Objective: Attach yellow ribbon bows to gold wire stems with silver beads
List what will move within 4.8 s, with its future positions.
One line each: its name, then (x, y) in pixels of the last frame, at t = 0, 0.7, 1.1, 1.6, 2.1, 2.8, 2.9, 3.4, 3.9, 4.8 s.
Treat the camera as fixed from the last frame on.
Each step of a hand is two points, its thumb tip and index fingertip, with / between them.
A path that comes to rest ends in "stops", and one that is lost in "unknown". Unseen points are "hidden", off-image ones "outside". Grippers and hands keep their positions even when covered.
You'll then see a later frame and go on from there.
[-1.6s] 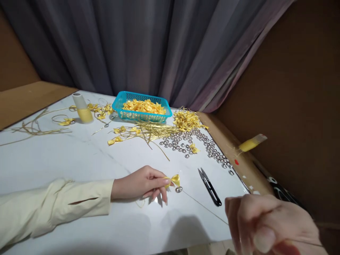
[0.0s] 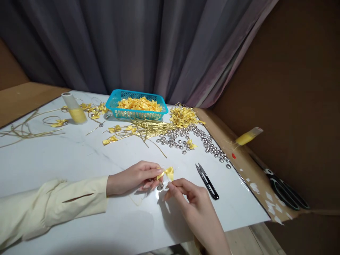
yellow ribbon bow: (166, 174) (164, 177) (164, 178) (164, 178) (170, 198) (171, 212) (172, 214) (169, 191) (166, 173) (161, 166)
silver bead: (160, 187) (161, 186) hidden hidden hidden (159, 191) (160, 191) (156, 202) (157, 185) (155, 188)
needle with thread: (167, 184) (167, 182) (164, 179) (164, 175) (167, 190) (166, 186) (166, 185) (165, 182) (165, 179) (165, 174)
left hand: (168, 170)/(161, 183) (167, 174)/(156, 187) (164, 176)/(155, 192) (162, 176)/(153, 189) (155, 193)/(161, 204) (159, 206)/(162, 204) (160, 206)/(160, 205) (158, 190)/(162, 194) (159, 175)/(154, 188) (162, 165)/(153, 178)
right hand: (169, 182)/(164, 197) (167, 184)/(163, 202) (166, 181)/(160, 193) (168, 184)/(162, 184) (168, 175)/(177, 194) (165, 191)/(177, 212) (163, 193)/(176, 214) (182, 187)/(182, 207) (163, 180)/(163, 192) (170, 182)/(171, 199)

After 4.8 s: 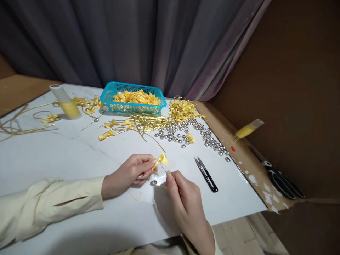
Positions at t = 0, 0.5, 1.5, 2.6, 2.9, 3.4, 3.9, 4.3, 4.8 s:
yellow ribbon bow: (160, 161) (161, 162) (162, 163) (159, 165) (158, 164) (163, 166) (167, 185) (166, 179) (164, 172)
left hand: (161, 160)/(152, 173) (162, 163)/(151, 174) (162, 164)/(151, 174) (158, 165)/(149, 178) (157, 165)/(149, 178) (155, 173)/(156, 183) (152, 186)/(164, 189) (147, 181)/(161, 185) (144, 175)/(161, 177)
right hand: (169, 177)/(170, 193) (169, 175)/(169, 191) (169, 175)/(172, 191) (167, 177)/(167, 191) (166, 178)/(162, 191) (166, 176)/(162, 187) (154, 176)/(171, 185) (154, 162)/(169, 173) (153, 156)/(167, 168)

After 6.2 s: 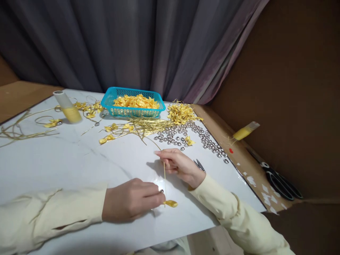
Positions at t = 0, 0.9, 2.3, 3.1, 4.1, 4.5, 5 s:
yellow ribbon bow: (169, 203) (163, 176) stops
silver bead: (161, 192) (165, 181) (163, 183) (162, 184) (162, 182) (162, 186) (161, 183)
needle with thread: (165, 174) (175, 175) hidden hidden hidden hidden hidden
left hand: (155, 194)/(163, 198) (155, 178)/(158, 188) (156, 178)/(159, 187) (155, 179)/(160, 187) (154, 178)/(157, 187) (156, 182)/(159, 190) (159, 175)/(151, 191)
right hand: (153, 154)/(169, 163) (188, 169)/(179, 176) (160, 186)/(160, 185) (160, 187)/(158, 186) (156, 191)/(157, 192) (165, 182)/(174, 199) (165, 187)/(175, 200)

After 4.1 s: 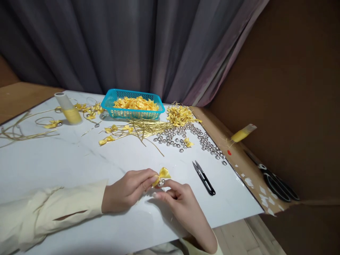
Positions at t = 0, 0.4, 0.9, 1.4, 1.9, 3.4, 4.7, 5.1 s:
yellow ribbon bow: (161, 176) (162, 180) (160, 177) (163, 185) (161, 179) (163, 182) (163, 177) (162, 177)
left hand: (152, 178)/(156, 188) (154, 182)/(157, 191) (158, 175)/(150, 191) (159, 183)/(150, 196) (157, 178)/(149, 191) (160, 177)/(150, 191) (163, 173)/(151, 188) (163, 174)/(153, 190)
right hand: (154, 192)/(155, 193) (163, 183)/(173, 200) (163, 187)/(174, 200) (155, 191)/(166, 200) (161, 185)/(161, 194) (164, 184)/(163, 185) (164, 190)/(167, 170) (163, 185)/(166, 179)

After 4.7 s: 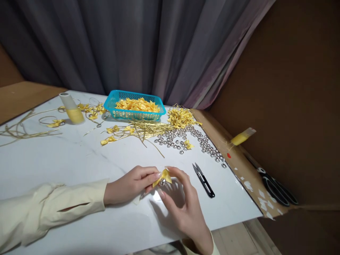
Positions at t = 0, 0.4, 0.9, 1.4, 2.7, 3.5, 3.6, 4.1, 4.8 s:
yellow ribbon bow: (163, 178) (162, 177) (164, 183) (165, 195) (164, 180) (163, 176) (162, 176) (157, 166) (159, 175)
silver bead: (163, 182) (161, 183) (161, 190) (162, 201) (162, 186) (158, 176) (157, 175) (155, 170) (155, 178)
needle with thread: hidden hidden hidden hidden hidden hidden hidden (161, 178) (170, 181)
left hand: (163, 173)/(151, 188) (163, 175)/(153, 190) (164, 180)/(152, 192) (165, 192)/(151, 204) (164, 176)/(157, 191) (166, 179)/(170, 183) (165, 177)/(169, 185) (159, 160)/(160, 167) (164, 170)/(161, 178)
right hand: (164, 190)/(168, 171) (164, 185)/(166, 179) (167, 187)/(164, 199) (168, 192)/(168, 208) (160, 197)/(166, 201) (161, 186)/(163, 194) (161, 186)/(163, 193) (167, 182)/(163, 184) (177, 184)/(172, 202)

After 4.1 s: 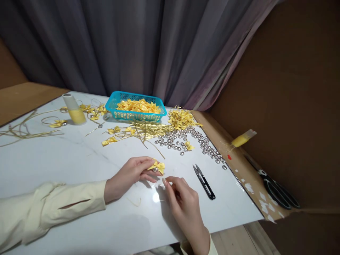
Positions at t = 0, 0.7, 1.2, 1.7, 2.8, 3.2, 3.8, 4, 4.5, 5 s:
yellow ribbon bow: (158, 167) (160, 176) (159, 176) (161, 181) (147, 174) stops
silver bead: (156, 171) (155, 178) (155, 180) (156, 185) (146, 177) (146, 177) hidden hidden hidden hidden
needle with thread: (162, 178) (171, 182) (176, 187) (167, 194) hidden hidden hidden hidden hidden hidden
gold wire stem: hidden hidden hidden hidden hidden hidden (127, 163) (132, 158) (142, 158) (134, 175)
left hand: (160, 161)/(160, 168) (165, 171)/(161, 179) (166, 173)/(162, 180) (164, 176)/(162, 185) (104, 232)/(129, 220) (111, 212)/(134, 194) (127, 175)/(142, 164) (133, 164)/(143, 156) (135, 158)/(139, 160) (131, 165)/(125, 185)
right hand: (168, 183)/(164, 185) (178, 185)/(173, 203) (185, 191)/(171, 205) (175, 208)/(162, 224) (162, 149)/(154, 141) (168, 152)/(158, 148) (132, 191)/(135, 188) (142, 167)/(147, 172) (146, 159)/(150, 166) (144, 169)/(147, 174)

